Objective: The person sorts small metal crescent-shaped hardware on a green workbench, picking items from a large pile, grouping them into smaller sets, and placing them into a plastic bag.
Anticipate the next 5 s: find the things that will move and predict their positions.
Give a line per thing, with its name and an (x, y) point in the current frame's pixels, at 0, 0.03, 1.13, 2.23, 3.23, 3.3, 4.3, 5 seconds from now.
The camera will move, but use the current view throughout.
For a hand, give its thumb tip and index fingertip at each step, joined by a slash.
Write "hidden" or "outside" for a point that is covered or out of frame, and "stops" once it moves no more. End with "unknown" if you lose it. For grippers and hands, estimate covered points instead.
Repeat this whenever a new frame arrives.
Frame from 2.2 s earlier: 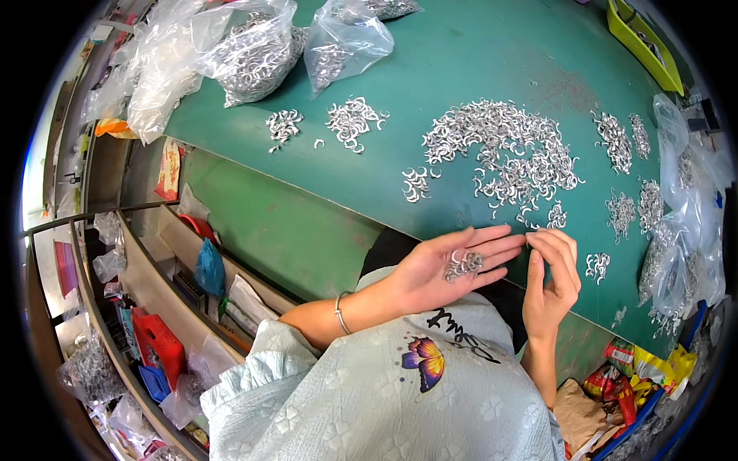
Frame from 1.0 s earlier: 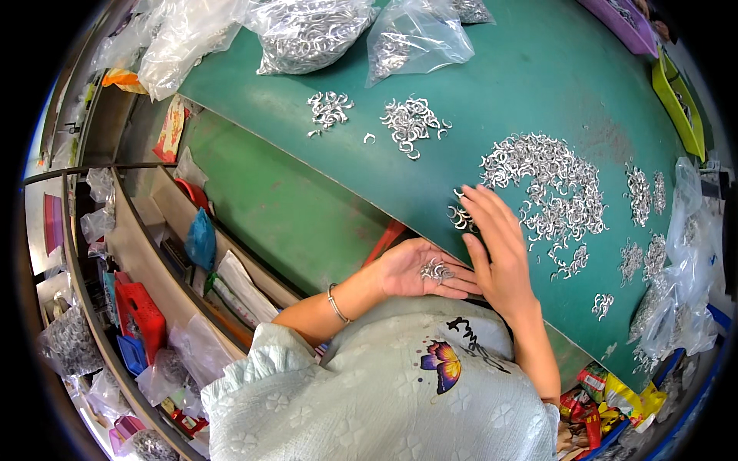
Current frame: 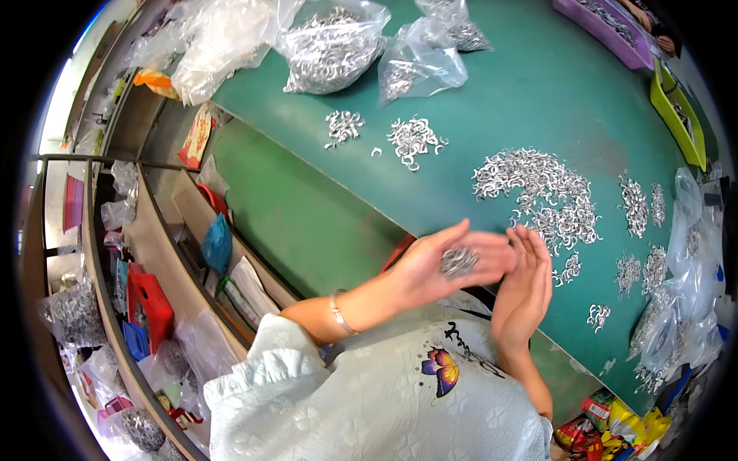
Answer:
handful of silver crescent pieces: (458, 262) (468, 254) (524, 258) (445, 163) (456, 160) (458, 162) (475, 160) outside
left hand: (464, 218)/(504, 241) (470, 213)/(512, 232) (523, 217)/(547, 212) (429, 134)/(469, 119) (446, 133)/(475, 136) (449, 125)/(484, 126) (465, 117)/(502, 121) outside
right hand: (542, 263)/(529, 230) (547, 258)/(531, 224) (575, 265)/(549, 236) (583, 254)/(565, 242) (548, 226)/(531, 223) (550, 224)/(533, 222) (567, 232)/(553, 229) (580, 237)/(561, 235)

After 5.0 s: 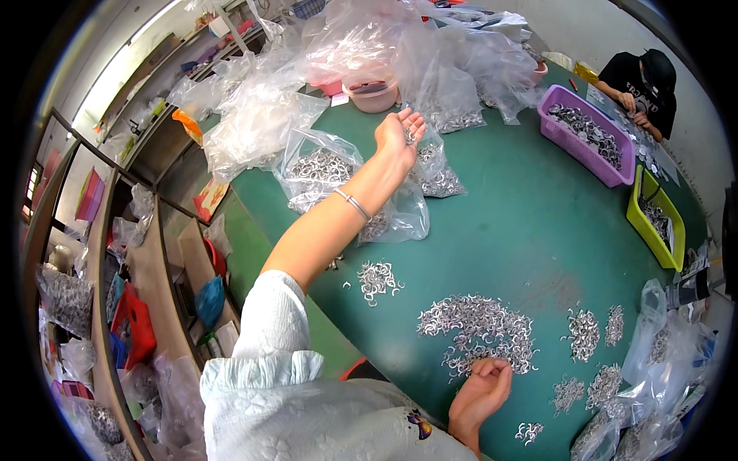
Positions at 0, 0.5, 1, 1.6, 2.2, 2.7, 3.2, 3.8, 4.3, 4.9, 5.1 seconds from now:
left hand: (399, 116)/(408, 110) (417, 115)/(422, 119) (449, 382)/(466, 372) (468, 402)/(483, 397) (468, 381)/(482, 373) (466, 374)/(477, 368) (478, 388)/(487, 383) (473, 382)/(483, 381) (472, 375)/(482, 375) (467, 372)/(481, 371) (464, 368)/(484, 367)
right hand: (512, 368)/(492, 366) (511, 369)/(493, 368) (517, 419)/(526, 403) (484, 416)/(500, 403) (509, 400)/(516, 397) (494, 410)/(505, 406) (498, 414)/(504, 415) (581, 387)/(585, 383) (625, 347)/(628, 342) (505, 405)/(512, 396) (508, 406)/(516, 401)

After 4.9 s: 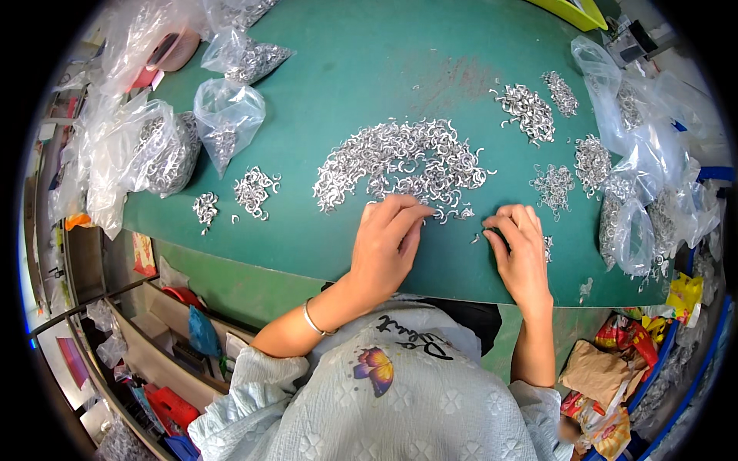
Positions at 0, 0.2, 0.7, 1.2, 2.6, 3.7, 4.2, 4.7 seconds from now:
single silver crescent piece: hidden hidden (495, 241) (488, 262) hidden hidden hidden hidden
left hand: (414, 222)/(427, 211) (409, 220)/(427, 205) (459, 241)/(472, 215) (474, 270)/(481, 255) (511, 13)/(507, 17) (437, 258)/(455, 231) (422, 264)/(438, 243) (463, 255)/(469, 240)
right hand: (489, 236)/(490, 221) (493, 235)/(498, 225) (491, 248)/(494, 236) (481, 268)/(487, 254) (487, 234)/(484, 223) (481, 232)/(477, 212) (480, 254)/(484, 244) (490, 255)/(496, 248)

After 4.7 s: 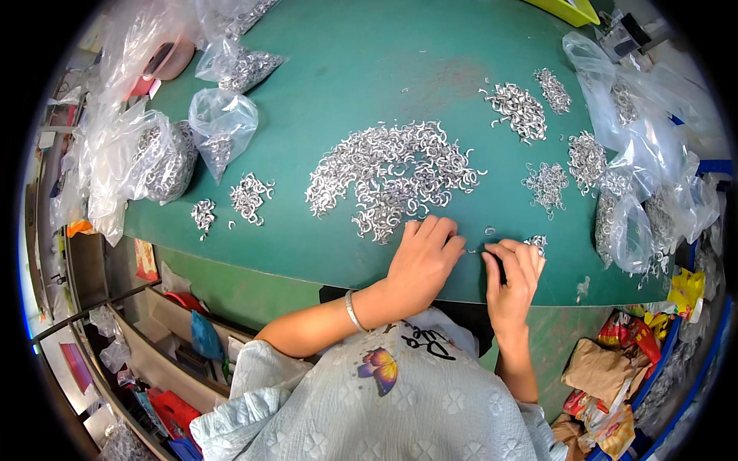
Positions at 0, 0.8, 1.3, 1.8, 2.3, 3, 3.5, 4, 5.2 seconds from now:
small cluster of silver crescent pieces: (536, 244) (536, 244) (536, 244) (536, 244) (530, 256) (460, 306) (596, 286) hidden hidden
left hand: (457, 255)/(462, 241) (453, 253)/(463, 244) (554, 95)/(556, 95) (503, 242)/(517, 233) (464, 336)/(468, 337) (469, 278)/(485, 289) (607, 256)/(607, 267) (640, 234)/(634, 222) (397, 252)/(412, 223)
right hand: (485, 255)/(490, 248) (578, 120)/(580, 120) (584, 173)/(579, 165) (543, 256)/(542, 241) (515, 265)/(521, 234) (457, 333)/(461, 317) (579, 290)/(601, 280) (590, 282)/(610, 271) (490, 237)/(487, 224)

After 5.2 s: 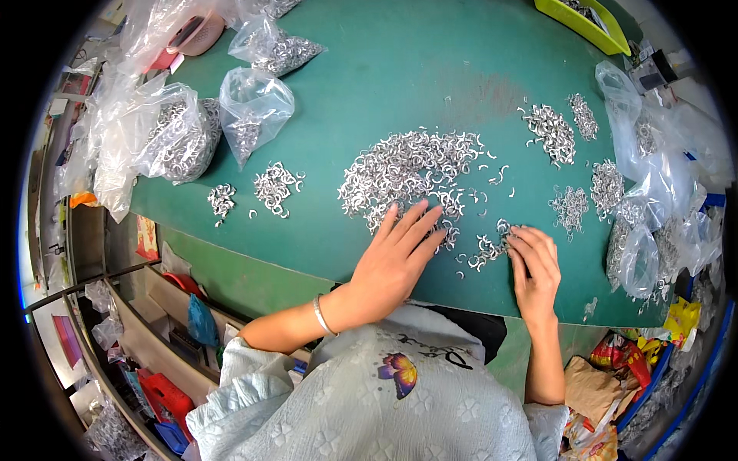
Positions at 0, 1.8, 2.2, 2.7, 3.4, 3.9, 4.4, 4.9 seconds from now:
left hand: (422, 259)/(441, 232) (426, 275)/(450, 255) (435, 271)/(447, 259) (448, 279)/(461, 265) (477, 272)/(497, 243) (478, 267)/(497, 247) (492, 271)/(505, 258) (482, 249)/(490, 241)
right hand: (511, 252)/(511, 240) (465, 273)/(468, 261) (462, 281)/(458, 270) (512, 287)/(514, 280) (528, 266)/(537, 257) (525, 272)/(533, 270) (519, 274)/(527, 269) (575, 238)/(576, 238)

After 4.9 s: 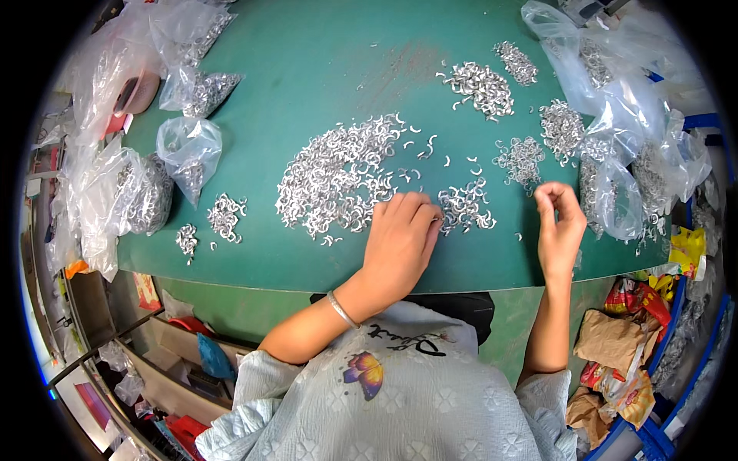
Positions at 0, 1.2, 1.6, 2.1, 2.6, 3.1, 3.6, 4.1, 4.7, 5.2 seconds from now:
left hand: (434, 227)/(439, 217) (434, 227)/(446, 204) (412, 211)/(432, 190) (440, 240)/(458, 214) (448, 255)/(463, 226) (448, 246)/(455, 234) (446, 249)/(452, 238) (454, 255)/(463, 240) (426, 258)/(436, 242) (431, 270)/(440, 247)
right hand: (537, 192)/(539, 192) (478, 216)/(474, 205) (528, 233)/(531, 221) (481, 246)/(485, 236) (474, 260)/(477, 252) (533, 224)/(537, 219) (471, 240)/(473, 229) (474, 261)/(479, 252) (518, 241)/(526, 234) (471, 264)/(472, 254)

